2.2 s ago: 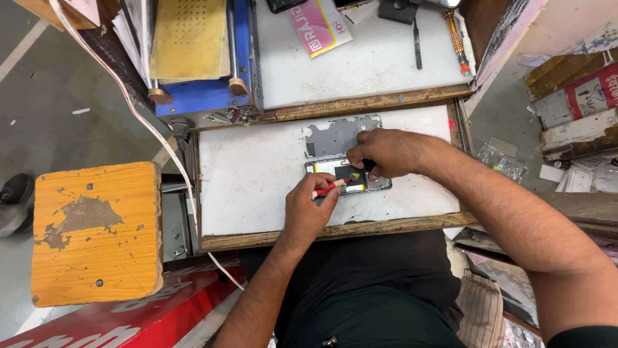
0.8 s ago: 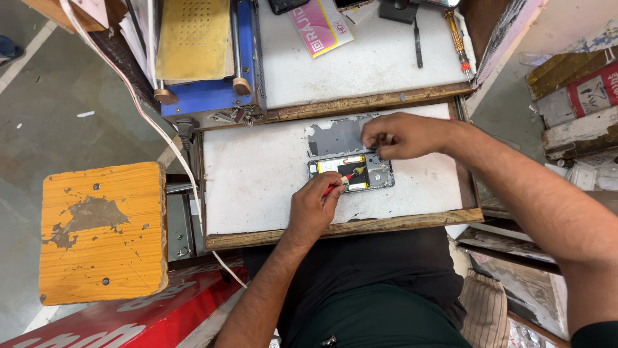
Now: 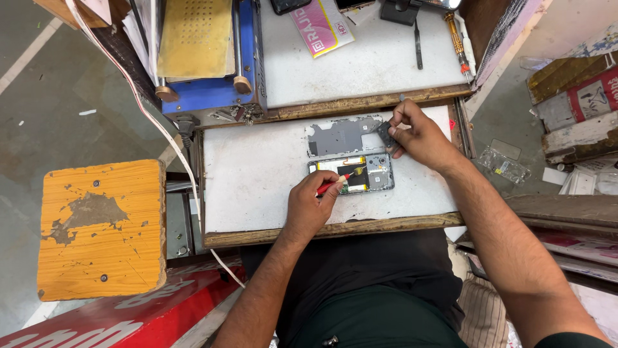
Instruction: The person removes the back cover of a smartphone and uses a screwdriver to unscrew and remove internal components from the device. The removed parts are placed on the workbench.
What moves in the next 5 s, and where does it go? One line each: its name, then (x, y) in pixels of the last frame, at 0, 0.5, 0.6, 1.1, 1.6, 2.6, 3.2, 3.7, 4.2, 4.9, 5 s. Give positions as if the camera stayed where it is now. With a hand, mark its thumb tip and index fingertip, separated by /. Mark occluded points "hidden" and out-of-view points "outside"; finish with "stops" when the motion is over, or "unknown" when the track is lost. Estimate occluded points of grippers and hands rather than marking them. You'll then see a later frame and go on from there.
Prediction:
red and white screwdriver: (336, 183) (335, 187) (325, 186) (285, 184) (293, 189) (313, 196) (314, 187) (306, 187) (270, 183) stops
small black camera cover: (388, 136) (361, 122) stops
left hand: (341, 185)/(338, 179) (340, 185)/(331, 177) (330, 182)/(322, 180) (294, 182)/(274, 160) (303, 188)/(288, 171) (315, 198)/(312, 185) (315, 191)/(317, 175) (311, 191)/(308, 172) (276, 178)/(260, 173) (272, 182)/(257, 176) (275, 183)/(260, 176)
right hand: (386, 128)/(391, 121) (362, 115)/(360, 110) (365, 109)/(359, 102) (342, 182)/(336, 176) (330, 201)/(323, 193) (330, 200)/(326, 191) (328, 202)/(323, 192) (326, 200)/(320, 188) (322, 205)/(314, 192) (321, 199)/(319, 189) (321, 196)/(318, 188)

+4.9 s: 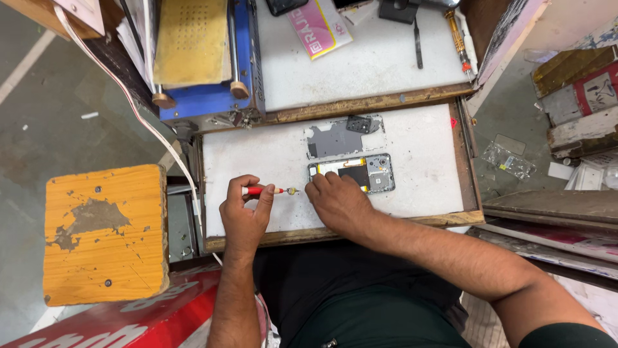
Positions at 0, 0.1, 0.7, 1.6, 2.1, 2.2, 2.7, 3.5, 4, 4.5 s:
red and white screwdriver: (269, 190) (271, 191) (267, 186) (268, 189) (281, 196) (282, 198) (283, 199) (296, 196) (306, 195) (305, 191)
left hand: (272, 186)/(257, 180) (275, 187)/(260, 180) (269, 177)/(257, 171) (272, 179)/(259, 170) (290, 191)/(273, 179) (290, 193)/(274, 179) (290, 194)/(275, 181) (313, 198)/(320, 183) (313, 201)/(311, 179) (315, 197)/(304, 174)
right hand: (322, 201)/(320, 191) (322, 199)/(319, 191) (330, 202)/(324, 196) (329, 177)/(328, 171) (341, 231)/(346, 227) (341, 243)/(341, 233) (341, 235)/(338, 229) (339, 220)/(353, 220) (328, 204)/(324, 192) (328, 199)/(324, 190)

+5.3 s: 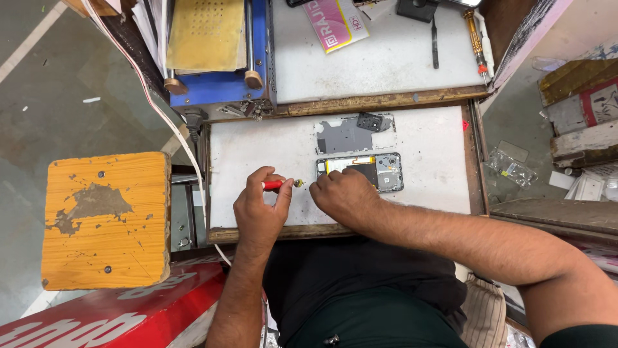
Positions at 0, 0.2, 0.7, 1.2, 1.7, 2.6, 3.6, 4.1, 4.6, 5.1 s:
red and white screwdriver: (280, 185) (277, 185) (271, 188) (298, 194) (316, 197) (314, 187) (300, 175) (357, 174) (367, 179) hidden
left hand: (291, 182)/(271, 169) (288, 182)/(267, 170) (281, 185)/(261, 172) (312, 194)/(293, 177) (317, 201)/(318, 186) (325, 189)/(309, 171) (308, 175)/(291, 154) (368, 181)/(360, 150) (375, 184)/(372, 159) (390, 181)/(388, 165)
right hand: (332, 198)/(330, 192) (330, 199)/(332, 197) (330, 193)/(325, 184) (356, 137)/(352, 130) (372, 178)/(362, 181) (345, 199)/(337, 189) (435, 147)/(425, 141) (412, 159)/(399, 149) (412, 160)/(399, 151) (408, 169)/(395, 158)

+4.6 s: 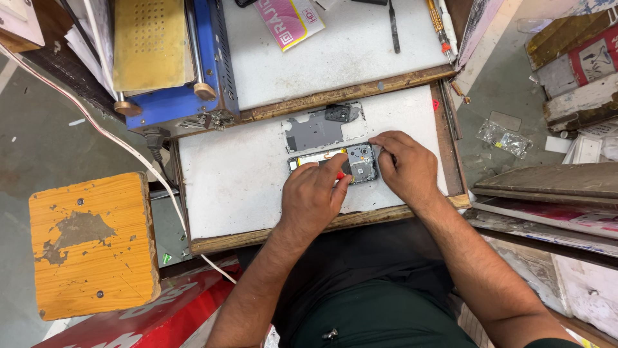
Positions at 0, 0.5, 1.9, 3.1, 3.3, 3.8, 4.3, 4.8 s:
red and white screwdriver: (341, 176) hidden hidden (269, 166) (277, 168) stops
left hand: (350, 180)/(342, 155) (363, 176)/(359, 159) (359, 175)/(368, 157) (281, 157)/(256, 145) (290, 164)/(265, 150) stops
right hand: (386, 150)/(373, 142) (383, 160)/(369, 150) (368, 178)/(362, 166) (367, 177)/(364, 178) (373, 184)/(371, 183) (364, 187)/(366, 182) (372, 189)/(364, 184) (370, 191)/(364, 182)

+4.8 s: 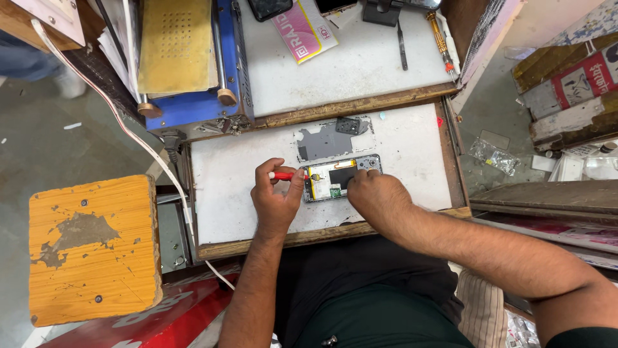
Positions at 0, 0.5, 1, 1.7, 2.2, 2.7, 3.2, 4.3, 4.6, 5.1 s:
red and white screwdriver: (292, 176) (294, 176) (292, 176) (293, 175) (294, 175) (292, 175) (297, 188) (318, 179) hidden hidden
opened smartphone body: (342, 178) (342, 178) (342, 178) (342, 178) (342, 178) (342, 178) (336, 176) (320, 184) stops
left hand: (302, 168)/(282, 155) (305, 167)/(284, 155) (304, 167)/(283, 155) (304, 166)/(284, 153) (306, 166)/(285, 154) (303, 167)/(283, 153) (304, 182)/(284, 168) (330, 175)/(315, 157) (344, 176)/(343, 164) (336, 179)/(356, 162)
right hand: (375, 199)/(370, 190) (377, 202)/(373, 191) (383, 200)/(372, 188) (376, 197)/(371, 186) (338, 148)/(341, 142) (368, 139)/(360, 132) (379, 169)/(372, 159) (372, 177)/(362, 171) stops

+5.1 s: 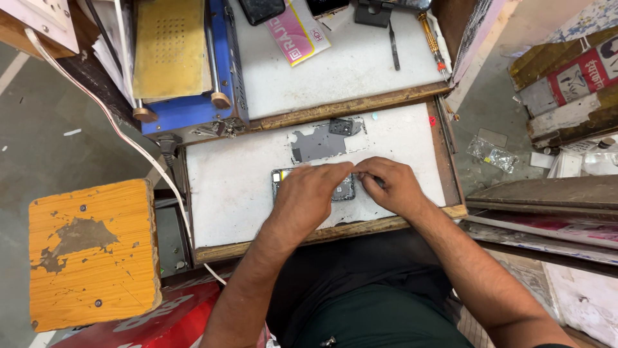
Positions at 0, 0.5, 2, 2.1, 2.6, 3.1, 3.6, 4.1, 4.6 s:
red and white screwdriver: hidden hidden (331, 179) (317, 175) (284, 178) (284, 179) (285, 180) (327, 180) hidden
left hand: (331, 179)/(350, 163) (333, 176)/(341, 162) (335, 181)/(330, 160) (331, 175)/(318, 157) (290, 169)/(270, 158) (290, 170)/(272, 159) (292, 172)/(272, 160) (341, 179)/(327, 160) (351, 178)/(362, 162)
right hand: (364, 176)/(356, 168) (358, 179)/(352, 169) (355, 181)/(350, 173) (351, 184)/(349, 175) (341, 184)/(338, 178) (331, 178)/(333, 170) (335, 142)/(331, 136) (357, 162)/(350, 156) (358, 166)/(352, 158)

